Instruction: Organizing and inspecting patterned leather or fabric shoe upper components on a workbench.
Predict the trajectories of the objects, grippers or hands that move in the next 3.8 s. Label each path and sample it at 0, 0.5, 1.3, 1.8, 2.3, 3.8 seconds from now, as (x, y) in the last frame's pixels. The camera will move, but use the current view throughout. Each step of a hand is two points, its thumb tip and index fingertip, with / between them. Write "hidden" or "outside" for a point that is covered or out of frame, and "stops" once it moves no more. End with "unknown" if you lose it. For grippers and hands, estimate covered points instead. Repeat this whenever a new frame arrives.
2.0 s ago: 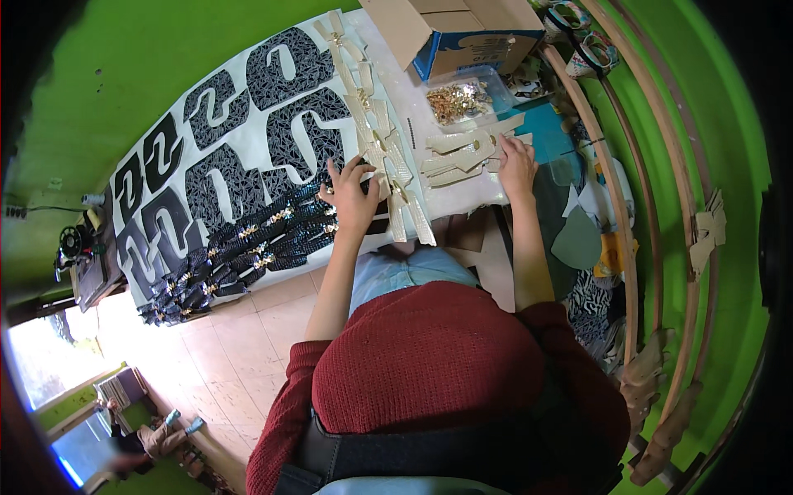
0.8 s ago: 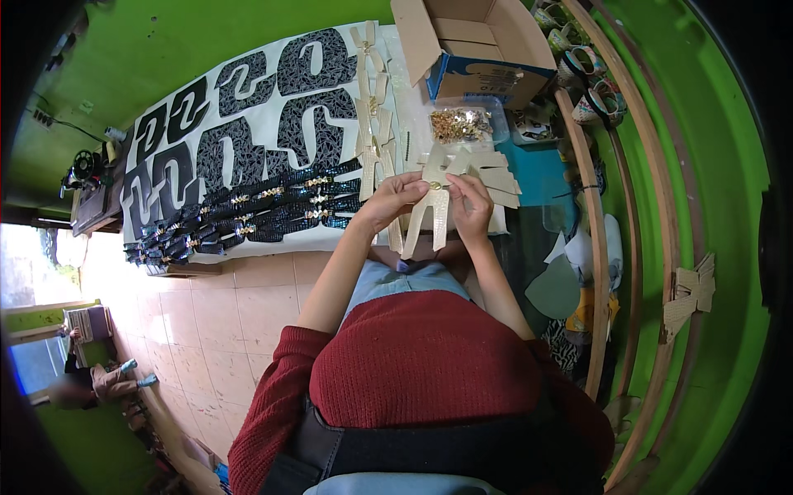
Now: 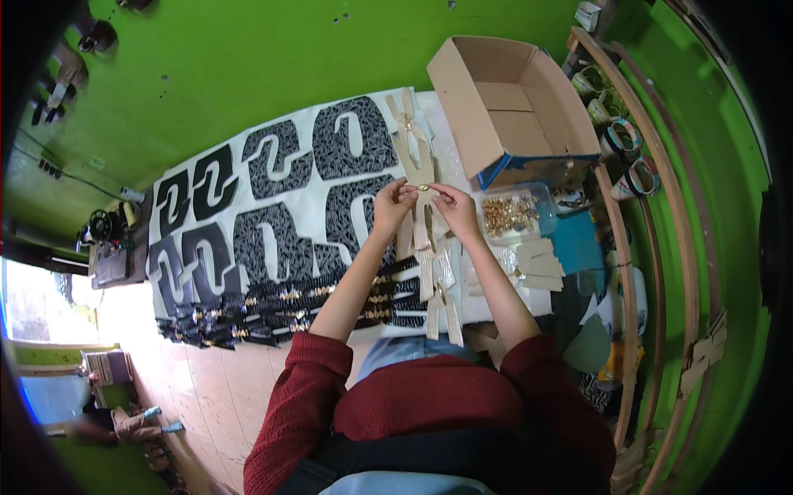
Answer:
beige H-shaped sandal upper with gold ornament: (423, 188) (417, 155) (407, 118) (401, 120) stops
left hand: (415, 194)/(408, 178) (412, 161)/(406, 143) (401, 127)/(400, 112) stops
right hand: (433, 197)/(430, 184) (426, 163)/(425, 151) (417, 122)/(414, 112) (410, 125)/(407, 116) (412, 122)/(409, 113) (405, 120)/(406, 113)

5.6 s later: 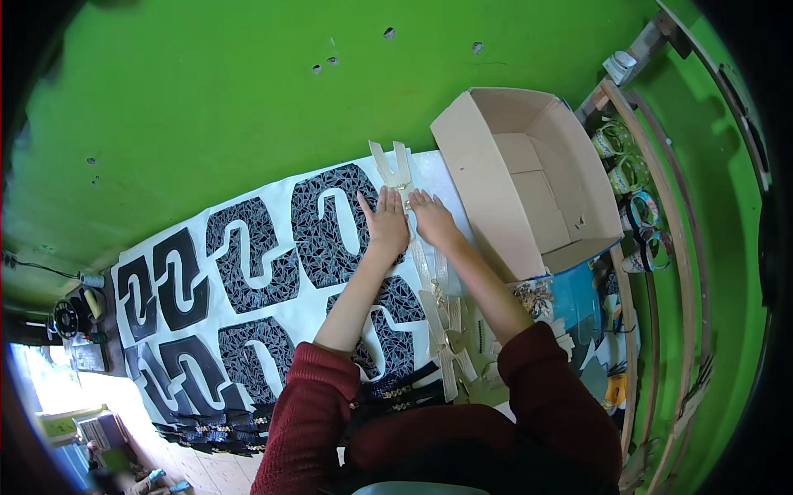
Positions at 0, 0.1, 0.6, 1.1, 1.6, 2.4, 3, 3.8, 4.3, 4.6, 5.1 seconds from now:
left hand: (401, 215)/(393, 193) (394, 210)/(390, 195) (391, 206)/(391, 181) (385, 195)/(383, 170) (381, 188)/(378, 163) (501, 359)/(509, 332) (497, 358)/(500, 342) (503, 359)/(501, 349) (514, 356)/(514, 340) (513, 352)/(517, 338) (534, 363)/(532, 358)
right hand: (417, 213)/(412, 195) (419, 203)/(414, 190) (408, 199)/(403, 179) (408, 187)/(400, 166) (407, 191)/(392, 163) (534, 348)/(537, 328) (536, 346)/(540, 330) (524, 356)/(527, 350) (533, 360)/(536, 357) (538, 354)/(540, 351) (554, 354)/(554, 348)

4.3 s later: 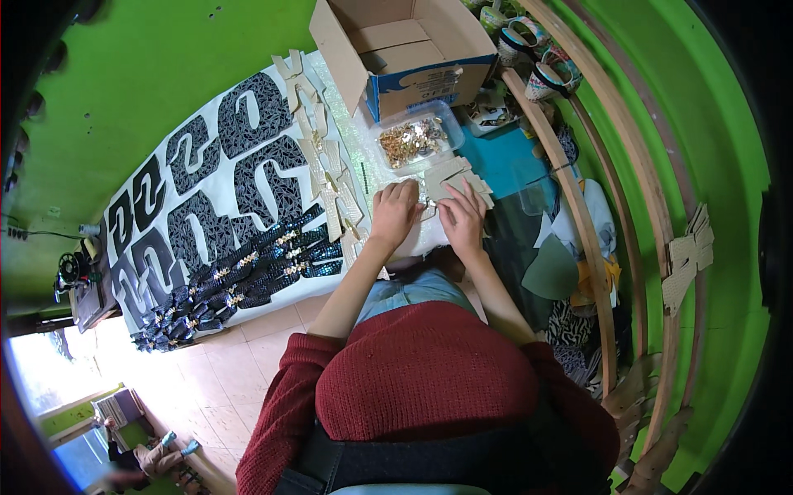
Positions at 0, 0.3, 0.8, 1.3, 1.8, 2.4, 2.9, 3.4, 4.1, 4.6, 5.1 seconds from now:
beige H-shaped sandal upper with gold ornament: (428, 198) (432, 191) (425, 180) (419, 170) (436, 169) (438, 169) (435, 169) (434, 168) (425, 176) (418, 179) (414, 185)
left hand: (420, 206)/(414, 187) (419, 204)/(418, 185) (422, 194)/(419, 190) (413, 178)/(407, 173) (422, 185)/(416, 172) (420, 185)/(418, 174) (416, 187)/(413, 175) (415, 189)/(409, 171) (407, 195)/(406, 173) (410, 197)/(404, 179) (398, 193)/(396, 183)
right hand: (441, 208)/(443, 203) (446, 202)/(448, 198) (442, 180)/(442, 175) (425, 177)/(427, 165) (431, 180)/(435, 167) (430, 179)/(434, 165) (429, 180)/(431, 165) (430, 175)/(447, 144) (423, 183)/(438, 153) (416, 190)/(428, 165) (406, 197)/(433, 153)

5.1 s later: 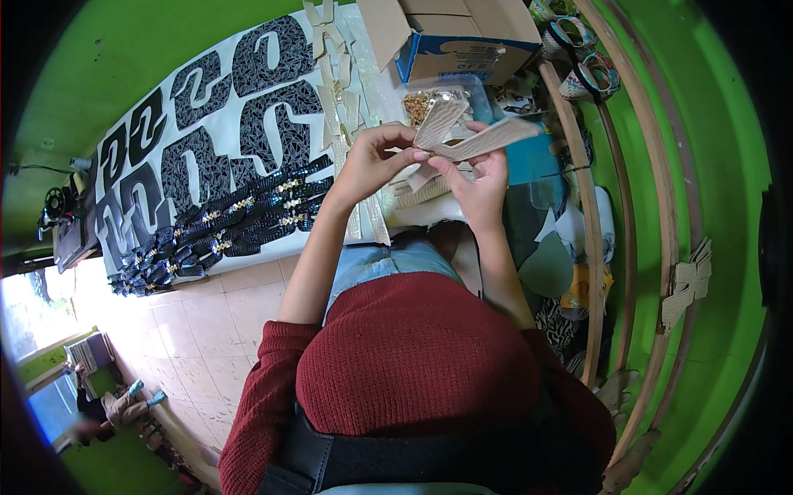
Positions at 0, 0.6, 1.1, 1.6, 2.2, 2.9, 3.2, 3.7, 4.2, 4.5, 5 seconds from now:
beige H-shaped sandal upper with gold ornament: (432, 153) (457, 152) (451, 152) (457, 155) (472, 150) (460, 144) (452, 142) (444, 155) (411, 160) (365, 143) (333, 77)
left hand: (423, 156)/(422, 146) (440, 157)/(434, 146) (442, 156)/(431, 153) (444, 157)/(446, 143) (455, 156)/(455, 140) (449, 149)/(447, 137) (441, 142)/(438, 142) (433, 158)/(430, 154) (407, 159)/(403, 161) (366, 147)/(364, 145) (336, 94)/(331, 76)
right hand: (431, 162)/(467, 122) (459, 161)/(529, 171) (457, 156)/(501, 143) (464, 153)/(500, 146) (477, 158)/(538, 163) (460, 156)/(470, 134) (455, 148)/(457, 134) (445, 156)/(445, 146) (416, 161)/(412, 159) (374, 142)/(376, 141) (339, 75)/(342, 68)

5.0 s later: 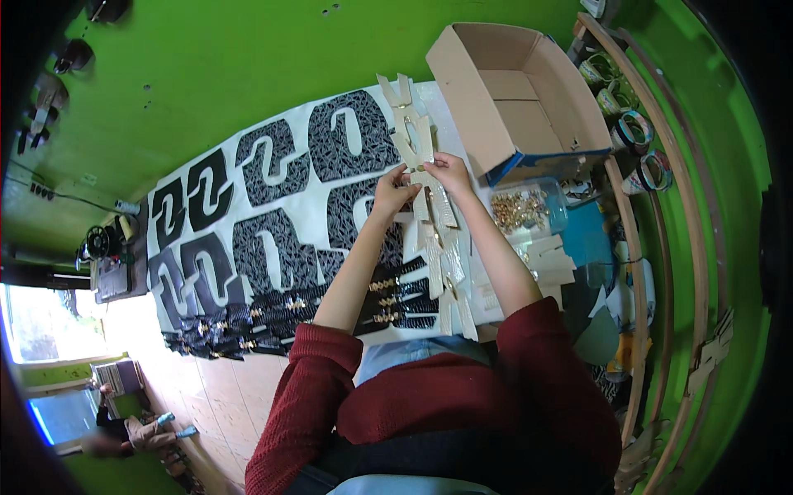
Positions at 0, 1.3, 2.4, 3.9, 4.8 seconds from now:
beige H-shaped sandal upper with gold ornament: (419, 170) (414, 148) (417, 154) stops
beige H-shaped sandal upper with gold ornament: (525, 254) (525, 254) (510, 270) (488, 260) (425, 221)
left hand: (421, 186)/(412, 164) (418, 176)/(413, 144) (484, 276)/(492, 261) (478, 270)/(488, 257) (425, 234)/(411, 214)
right hand: (422, 165)/(423, 155) (423, 165)/(422, 145) (526, 266)/(530, 252) (497, 264)/(497, 266) (430, 217)/(434, 206)

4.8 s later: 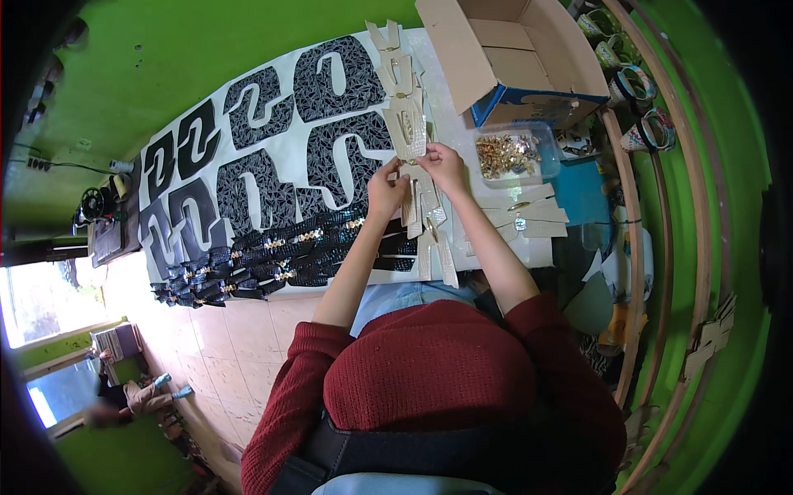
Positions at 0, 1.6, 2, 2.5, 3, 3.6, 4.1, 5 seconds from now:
beige H-shaped sandal upper with gold ornament: (410, 162) (413, 153) (414, 159) (413, 160) (413, 160) (413, 160) (413, 160) (383, 133)
left hand: (410, 176)/(397, 156) (411, 174)/(408, 147) (412, 181)/(411, 154) (414, 189)/(406, 163) (476, 229)/(477, 212) (438, 198)/(431, 186) (411, 193)/(398, 181) (385, 139)/(385, 130)
right hand: (416, 160)/(422, 149) (414, 168)/(416, 146) (432, 171)/(428, 157) (430, 186)/(426, 168) (521, 216)/(523, 209) (495, 217)/(496, 209) (429, 193)/(436, 184) (419, 127)/(418, 121)

